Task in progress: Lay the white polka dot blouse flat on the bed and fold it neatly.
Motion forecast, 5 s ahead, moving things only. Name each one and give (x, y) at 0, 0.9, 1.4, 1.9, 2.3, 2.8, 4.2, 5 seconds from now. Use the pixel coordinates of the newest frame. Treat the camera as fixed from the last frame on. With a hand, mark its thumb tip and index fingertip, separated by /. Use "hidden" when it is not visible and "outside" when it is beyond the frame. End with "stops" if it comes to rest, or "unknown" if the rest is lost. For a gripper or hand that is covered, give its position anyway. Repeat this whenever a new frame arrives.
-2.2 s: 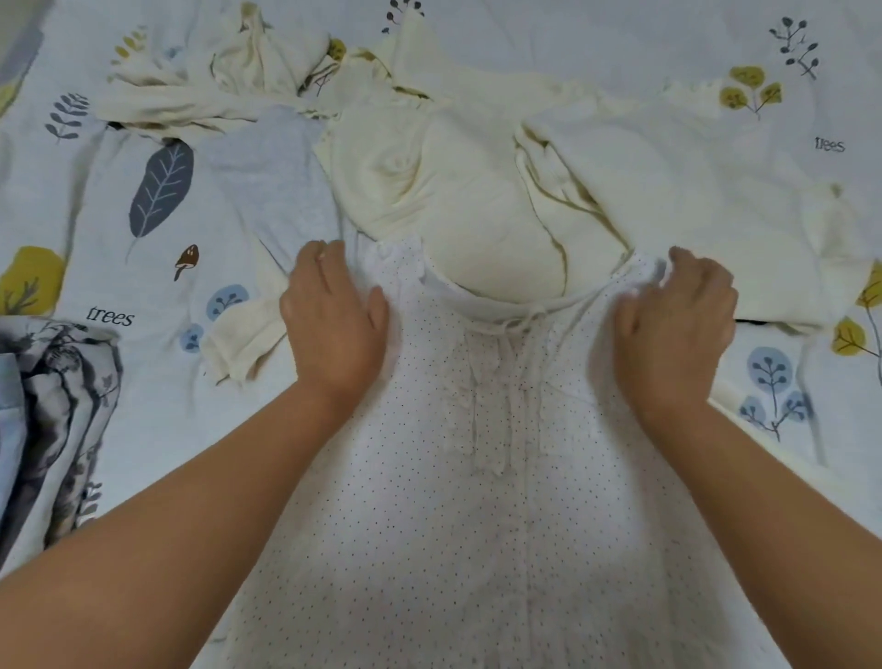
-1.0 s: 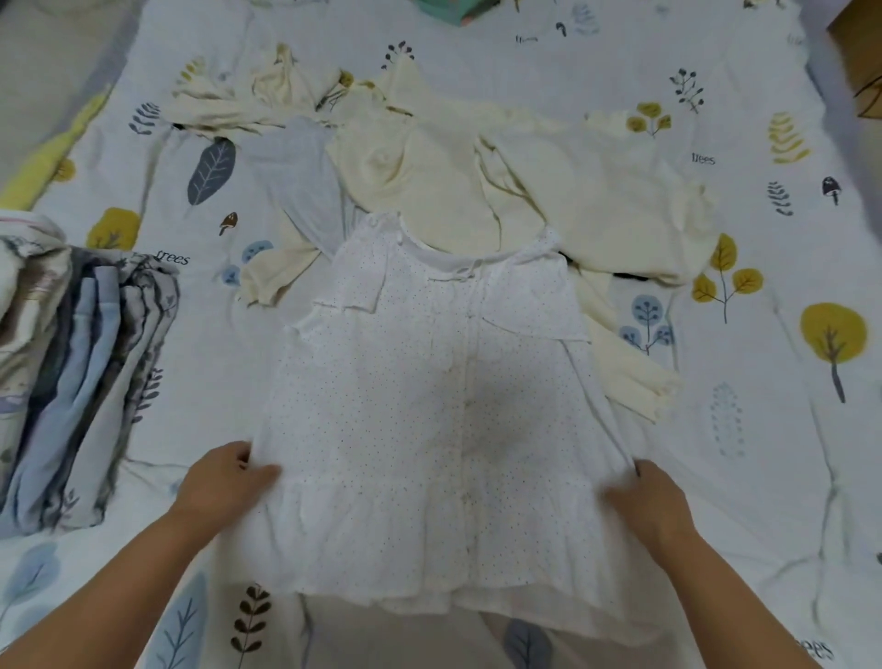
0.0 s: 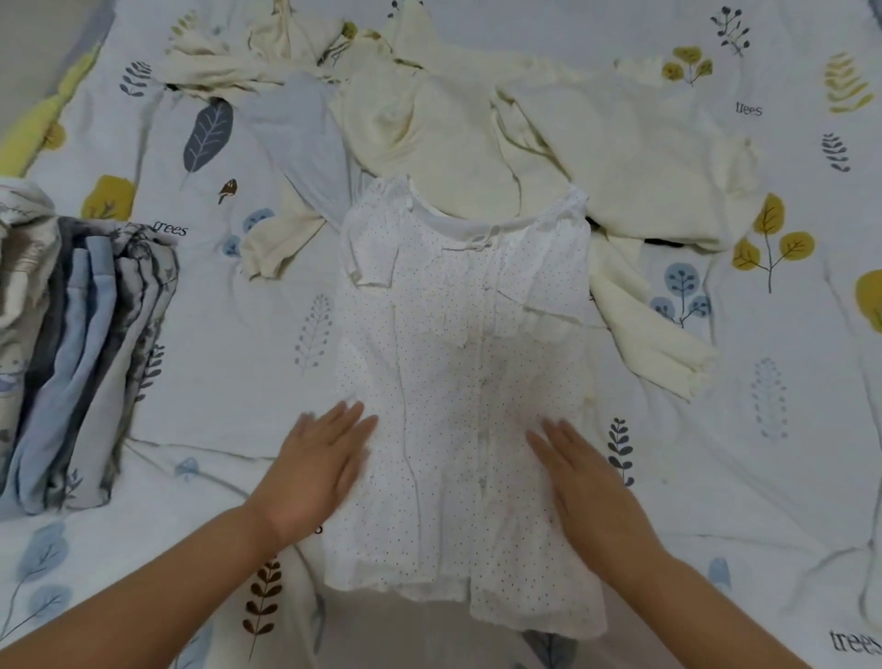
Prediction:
white polka dot blouse: (466, 400) (463, 329) (468, 278) (454, 324) (443, 409) (449, 403) (358, 402) outside
left hand: (371, 450)/(371, 409) (382, 364)/(379, 379) (364, 230)/(319, 233) (331, 309)/(342, 314) (347, 369)/(309, 338) (383, 378)/(392, 349) (328, 371)/(304, 346) outside
right hand: (553, 495)/(528, 429) (568, 381)/(561, 400) (565, 266)/(598, 272) (566, 335)/(582, 357) (535, 377)/(574, 374) (543, 397)/(572, 412) (383, 373)/(406, 355) (21, 261)/(9, 215)

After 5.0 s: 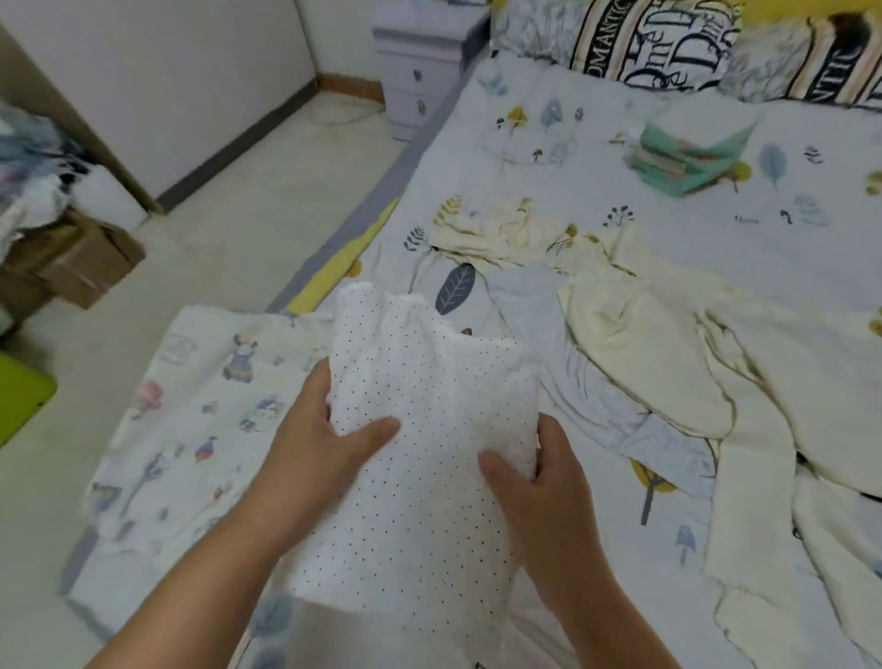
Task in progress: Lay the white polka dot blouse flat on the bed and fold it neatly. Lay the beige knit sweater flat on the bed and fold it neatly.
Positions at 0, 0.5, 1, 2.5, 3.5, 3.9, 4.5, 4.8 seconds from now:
white polka dot blouse: (420, 462) (243, 415) (261, 417) hidden hidden hidden hidden hidden
beige knit sweater: (806, 407) (806, 407) (806, 407) (833, 405) (771, 388) outside hidden hidden
left hand: (397, 416)/(369, 352) (212, 370)/(199, 334) (224, 420)/(232, 379) (640, 385)/(644, 358) (785, 349)/(810, 345) outside unknown
right hand: (480, 453)/(491, 428) (274, 397)/(303, 361) (243, 458)/(261, 399) (754, 420)/(795, 384) (875, 432)/(878, 412) outside unknown

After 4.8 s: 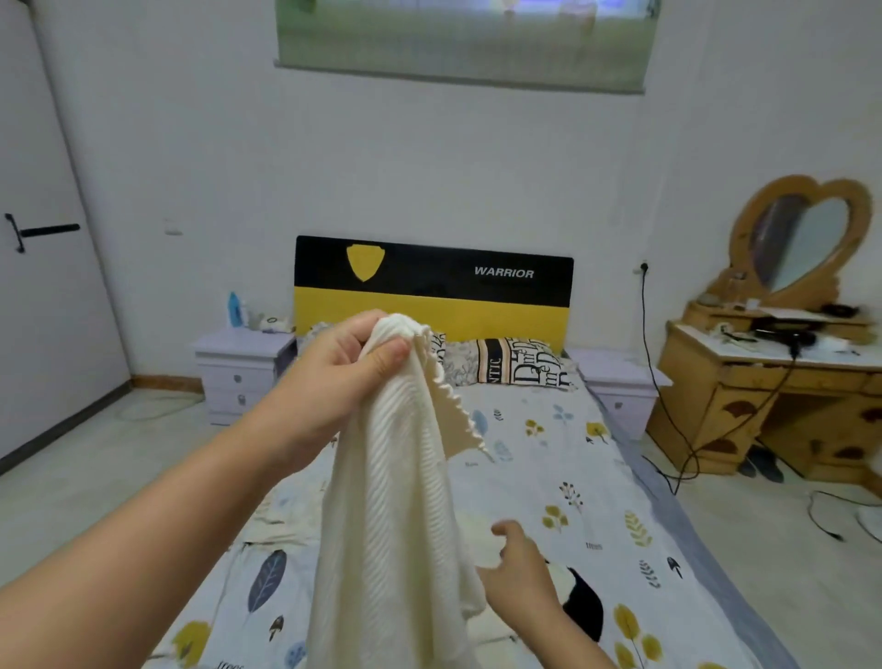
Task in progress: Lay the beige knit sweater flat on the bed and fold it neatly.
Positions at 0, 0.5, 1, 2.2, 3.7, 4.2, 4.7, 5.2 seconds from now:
beige knit sweater: (393, 517) (285, 538) (258, 582) (363, 588) outside outside outside outside
left hand: (413, 341)/(428, 347) (297, 327)/(326, 320) (166, 323)/(188, 327) (234, 449)/(209, 483) (345, 583)/(337, 595) (353, 580)/(336, 564) (321, 634)/(307, 634) (363, 665)/(349, 647)
right hand: (450, 563)/(482, 535) (335, 627)/(307, 605) (411, 556)/(425, 563) (557, 437)/(533, 443) (517, 593)/(518, 608) (492, 587)/(511, 572) (529, 634)/(534, 633) (490, 653)/(502, 635)

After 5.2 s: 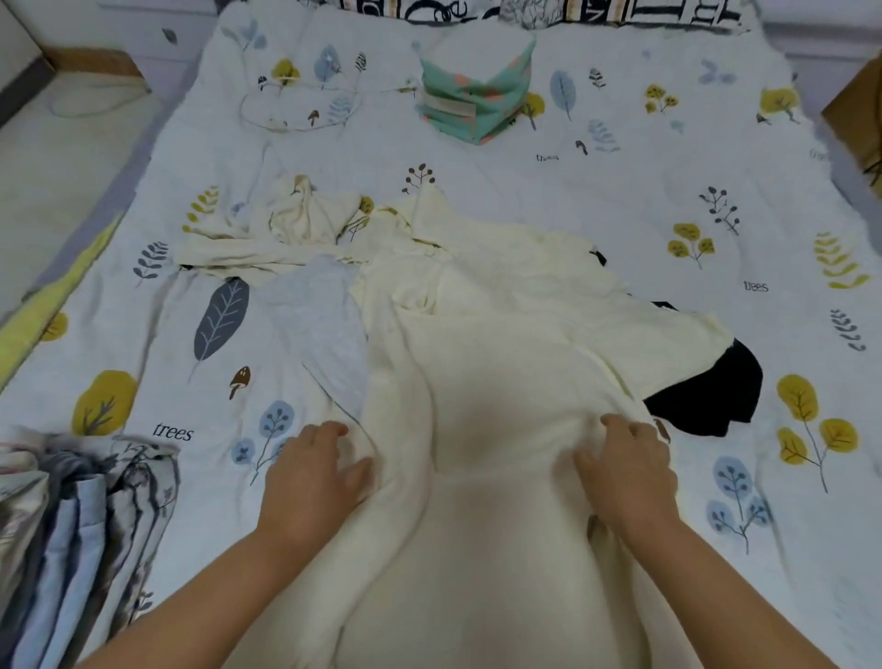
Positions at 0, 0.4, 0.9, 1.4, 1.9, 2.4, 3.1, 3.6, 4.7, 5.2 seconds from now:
beige knit sweater: (489, 497) (487, 507) (462, 528) (447, 635) (451, 605) (445, 554) (439, 576) (484, 574) (494, 578) (469, 571)
left hand: (366, 453)/(344, 424) (353, 530)/(331, 508) (320, 623)/(295, 596) outside (337, 432)/(324, 409) (344, 439)/(333, 390) (234, 464)/(218, 462) (335, 624)/(321, 590) (396, 417)/(385, 432) (293, 370)/(273, 365)
right hand: (580, 445)/(601, 418) (556, 581)/(589, 536) (570, 656)/(586, 618) outside (571, 459)/(587, 491) (537, 466)/(549, 417) (450, 567)/(447, 514) (429, 576)/(473, 545) (488, 657)/(490, 610) (531, 645)/(520, 641)

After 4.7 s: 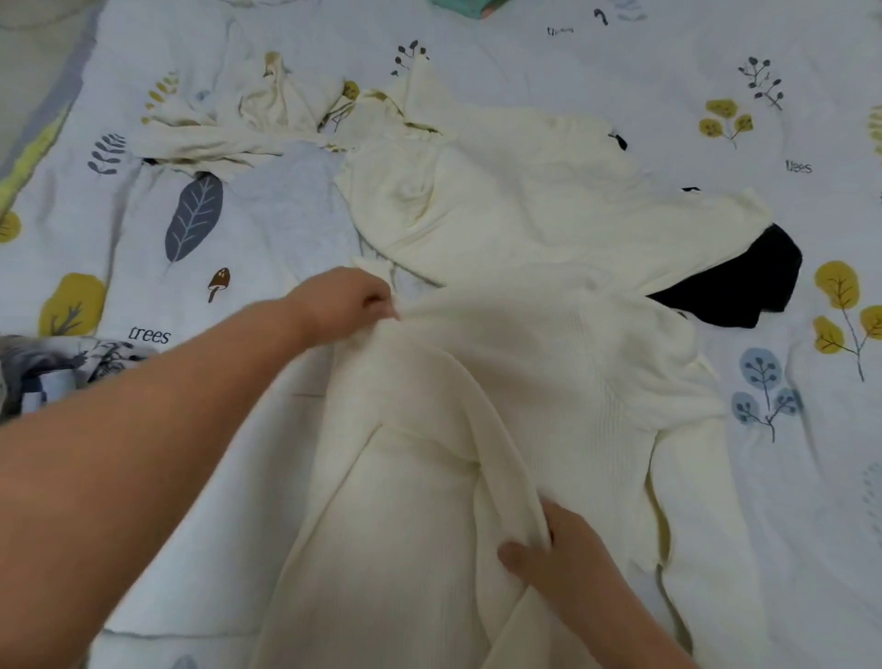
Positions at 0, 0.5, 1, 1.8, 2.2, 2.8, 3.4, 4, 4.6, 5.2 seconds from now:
beige knit sweater: (503, 469) (476, 464) (475, 464) (467, 478) (464, 484) (471, 490) (544, 547) (453, 494) (444, 490) (453, 479)
left hand: (392, 310)/(381, 326) (275, 266)/(253, 263) (286, 301)/(293, 303) (262, 398)/(287, 374) (408, 431)/(383, 369) (514, 517)/(514, 478) (692, 557)/(700, 557) (362, 521)/(351, 558) (326, 590)/(297, 636) (309, 560)/(291, 591)
right hand: (497, 544)/(498, 502) (543, 532)/(531, 527) (565, 599)/(514, 569) (599, 553)/(590, 574) (542, 555)/(561, 505) (727, 582)/(735, 569) (604, 591)/(581, 542) (616, 390)/(587, 314) (597, 279)/(637, 257) (651, 414)/(634, 393)

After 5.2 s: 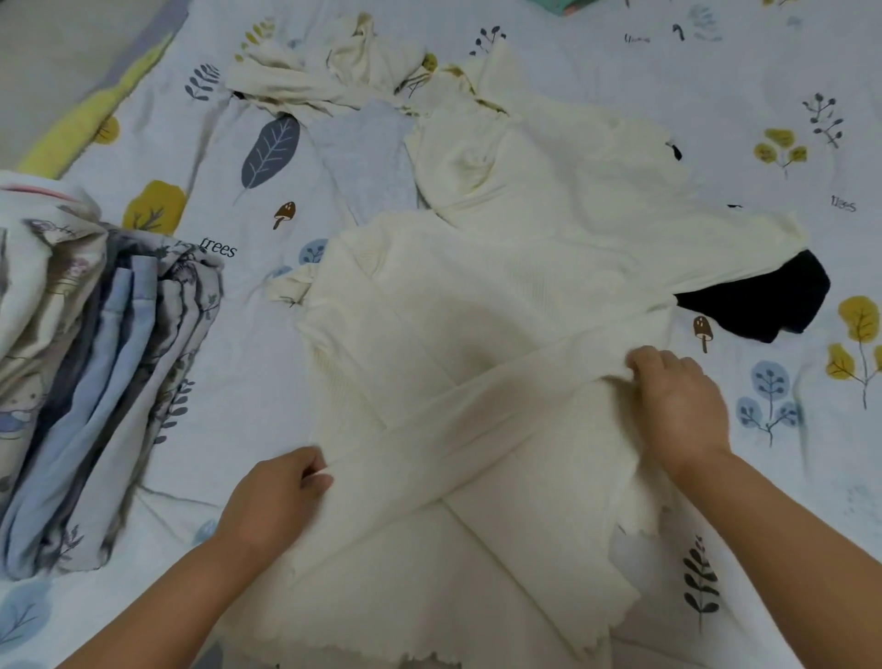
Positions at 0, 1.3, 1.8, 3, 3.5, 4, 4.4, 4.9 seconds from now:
beige knit sweater: (469, 421) (460, 425) (457, 431) (492, 331) (480, 445) (457, 486) (460, 487) (366, 467)
left hand: (328, 467)/(312, 485) (351, 480)/(381, 430) (223, 561)/(341, 512) (365, 312)/(296, 305) (296, 405)/(273, 396) (293, 391)/(286, 392) (462, 560)/(473, 525) (386, 361)/(437, 405)
right hand: (659, 397)/(647, 377) (563, 437)/(534, 382) outside/(542, 603) (600, 335)/(662, 340) (636, 428)/(664, 411) (537, 437)/(579, 382) (578, 560)/(620, 557) (388, 519)/(402, 418)

